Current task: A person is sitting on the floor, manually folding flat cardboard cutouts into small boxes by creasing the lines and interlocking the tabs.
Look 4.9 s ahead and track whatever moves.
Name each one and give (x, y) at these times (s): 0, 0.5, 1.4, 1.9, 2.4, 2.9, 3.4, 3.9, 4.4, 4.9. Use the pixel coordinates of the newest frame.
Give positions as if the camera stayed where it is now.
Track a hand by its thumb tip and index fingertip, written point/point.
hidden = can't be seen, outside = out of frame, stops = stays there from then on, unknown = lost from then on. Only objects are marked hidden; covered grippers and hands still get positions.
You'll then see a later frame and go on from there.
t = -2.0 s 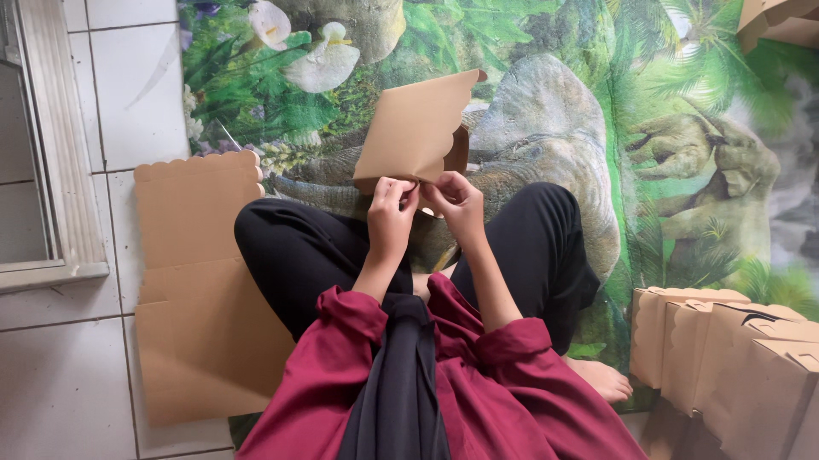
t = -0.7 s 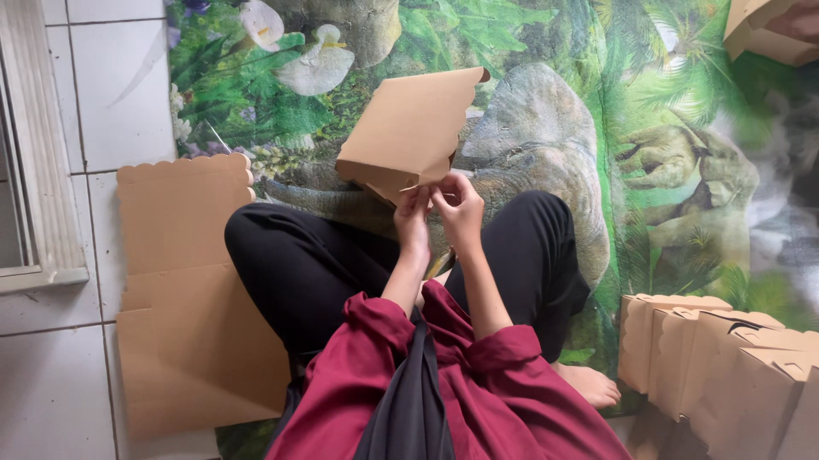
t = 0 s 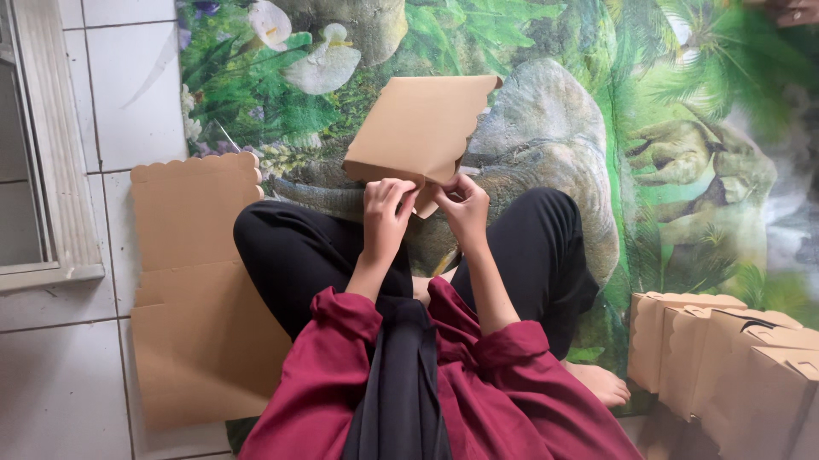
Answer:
brown cardboard box with scalloped lid: (420, 135) (411, 139) (410, 144) (411, 141) (415, 140) (420, 129) (439, 140) stops
left hand: (416, 191)/(414, 189) (421, 184)/(415, 188) (412, 191)/(408, 198) (411, 189)/(406, 189) (413, 183)/(401, 178) (422, 174)/(411, 169) (422, 174)/(415, 170) (422, 183)/(415, 177) (422, 188)/(422, 189) (411, 179)/(414, 179)
right hand: (433, 188)/(440, 188) (422, 186)/(430, 185) (420, 190)/(425, 189) (426, 188)/(427, 185) (417, 175)/(416, 177) (432, 176)/(431, 169) (429, 180)/(432, 180) (428, 187)/(432, 182) (427, 182)/(445, 192) (418, 191)/(439, 201)

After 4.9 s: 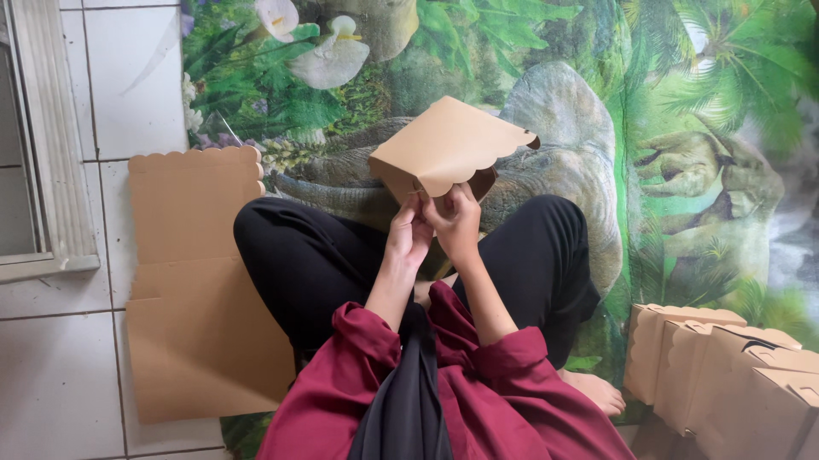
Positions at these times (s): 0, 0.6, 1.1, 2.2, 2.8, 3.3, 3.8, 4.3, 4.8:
brown cardboard box with scalloped lid: (445, 151) (443, 154) (443, 153) (449, 136) (442, 142) (430, 154) (412, 156) (405, 150) (404, 148)
left hand: (419, 187)/(422, 187) (413, 191)/(415, 194) (411, 184)/(413, 188) (436, 181)/(437, 187) (408, 188)/(419, 190) (372, 182)/(376, 184) (321, 148)/(338, 151) (436, 216)/(422, 208) (420, 207)/(413, 207)
right hand: (426, 199)/(447, 211) (419, 202)/(435, 210) (423, 199)/(431, 201) (445, 181)/(452, 181) (459, 194)/(466, 186) (475, 206)/(511, 181) (452, 196)/(449, 196) (434, 205)/(439, 200) (441, 198)/(439, 192)

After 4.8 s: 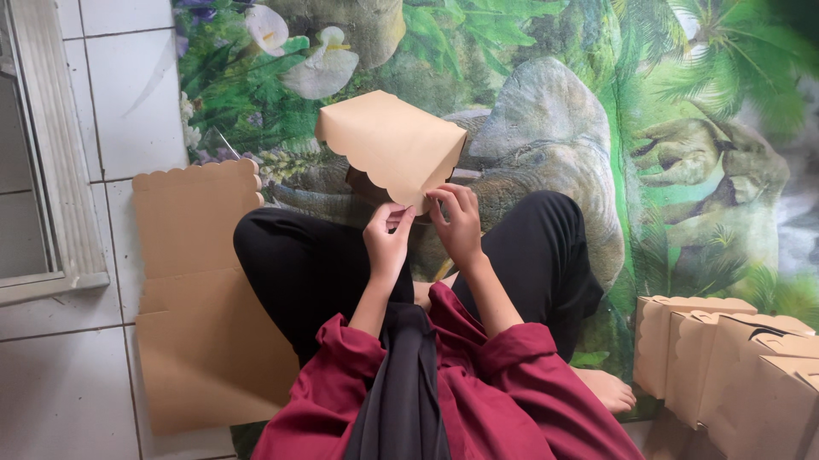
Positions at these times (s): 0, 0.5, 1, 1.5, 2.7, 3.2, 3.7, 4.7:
brown cardboard box with scalloped lid: (393, 151) (391, 149) (393, 148) (391, 149) (395, 131) stops
left hand: (413, 209)/(407, 208) (408, 203)/(400, 207) (410, 199)/(404, 200) (404, 202)/(397, 200) (412, 185)/(404, 190) (429, 189)/(427, 186) (429, 187)/(427, 185) (421, 190)/(419, 184)
right hand: (433, 198)/(430, 192) (437, 191)/(426, 188) (439, 187)/(430, 184) (436, 186)/(429, 189) (426, 173)/(422, 176) (440, 176)/(435, 168) (439, 178)/(447, 172) (441, 176)/(445, 168)

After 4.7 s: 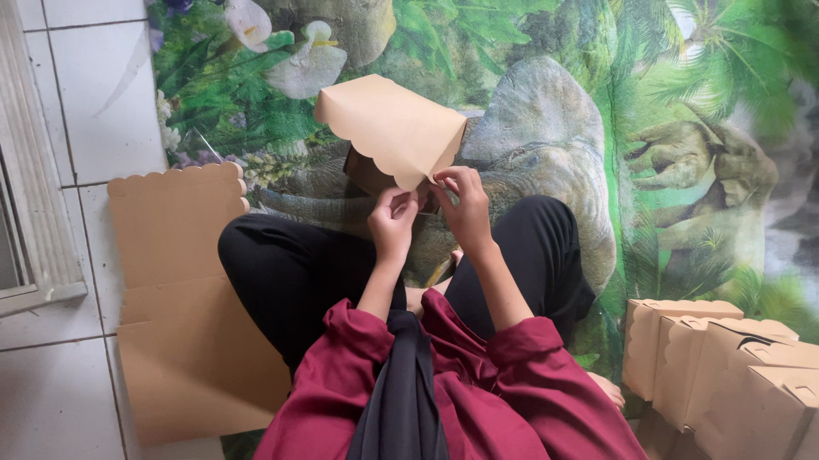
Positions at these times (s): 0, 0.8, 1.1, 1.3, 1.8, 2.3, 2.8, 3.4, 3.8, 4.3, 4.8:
right hand: (432, 184)/(437, 177) (418, 187)/(419, 193) (421, 186)/(420, 194) (421, 187)/(420, 192) (419, 191)/(423, 193) (421, 188)/(421, 195) (426, 190)/(424, 188) (423, 190)/(421, 194) (423, 186)/(420, 194) (430, 186)/(429, 191) (412, 202)/(420, 200)

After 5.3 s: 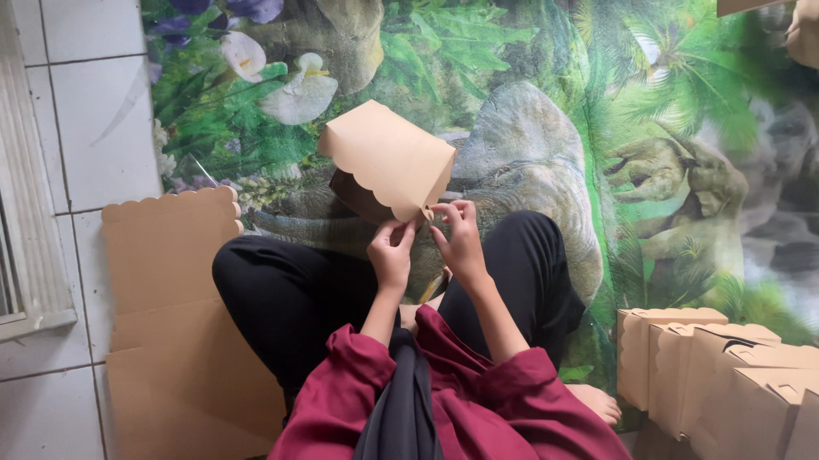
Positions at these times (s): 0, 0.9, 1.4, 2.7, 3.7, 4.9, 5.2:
brown cardboard box with scalloped lid: (388, 162) (399, 169) (400, 175) (387, 179) (381, 181) (384, 174) (385, 173)
left hand: (413, 222)/(409, 221) (437, 228)/(427, 238) (449, 243)/(432, 227) (352, 218)/(336, 210) (344, 228)/(324, 201) (365, 221)/(339, 195) (368, 225)/(339, 199)
right hand: (432, 229)/(434, 207) (430, 224)/(446, 219) (445, 217)/(453, 215) (426, 199)/(455, 174) (416, 126)/(423, 130) (413, 133)/(422, 112) (420, 128)/(419, 114)

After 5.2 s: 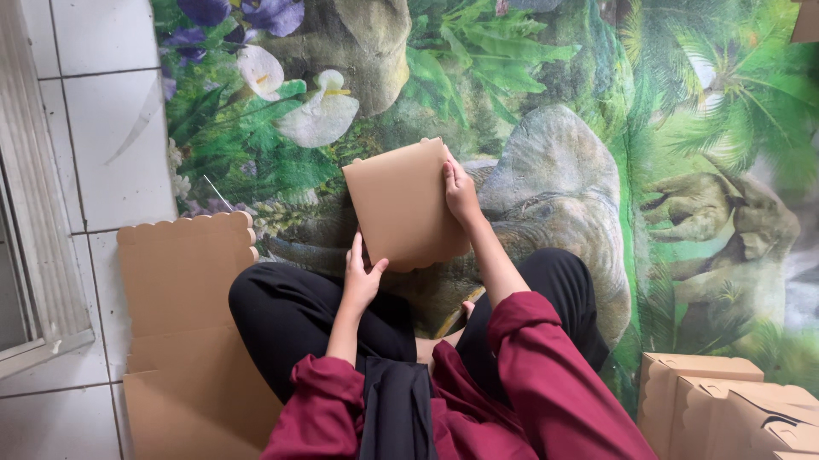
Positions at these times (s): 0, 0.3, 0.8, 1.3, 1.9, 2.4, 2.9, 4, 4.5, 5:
brown cardboard box with scalloped lid: (406, 206) (405, 205) (405, 204) (409, 198) (410, 194) (410, 193) (411, 184) stops
left hand: (386, 260)/(357, 230) (385, 257)/(360, 236) (397, 267)/(363, 224) (399, 269)/(382, 209) (392, 235)/(402, 214) (405, 257)/(403, 215) (398, 237)/(399, 215) (381, 235)/(368, 241) (377, 235)/(368, 225) (376, 229)/(365, 228)
right hand: (445, 162)/(445, 144) (444, 179)/(450, 161) (437, 263)/(443, 206) (435, 264)/(450, 206) (447, 245)/(452, 208) (437, 245)/(453, 206) (448, 232)/(455, 204) (461, 220)/(465, 208) (460, 214)/(466, 215) (459, 214)/(462, 218)

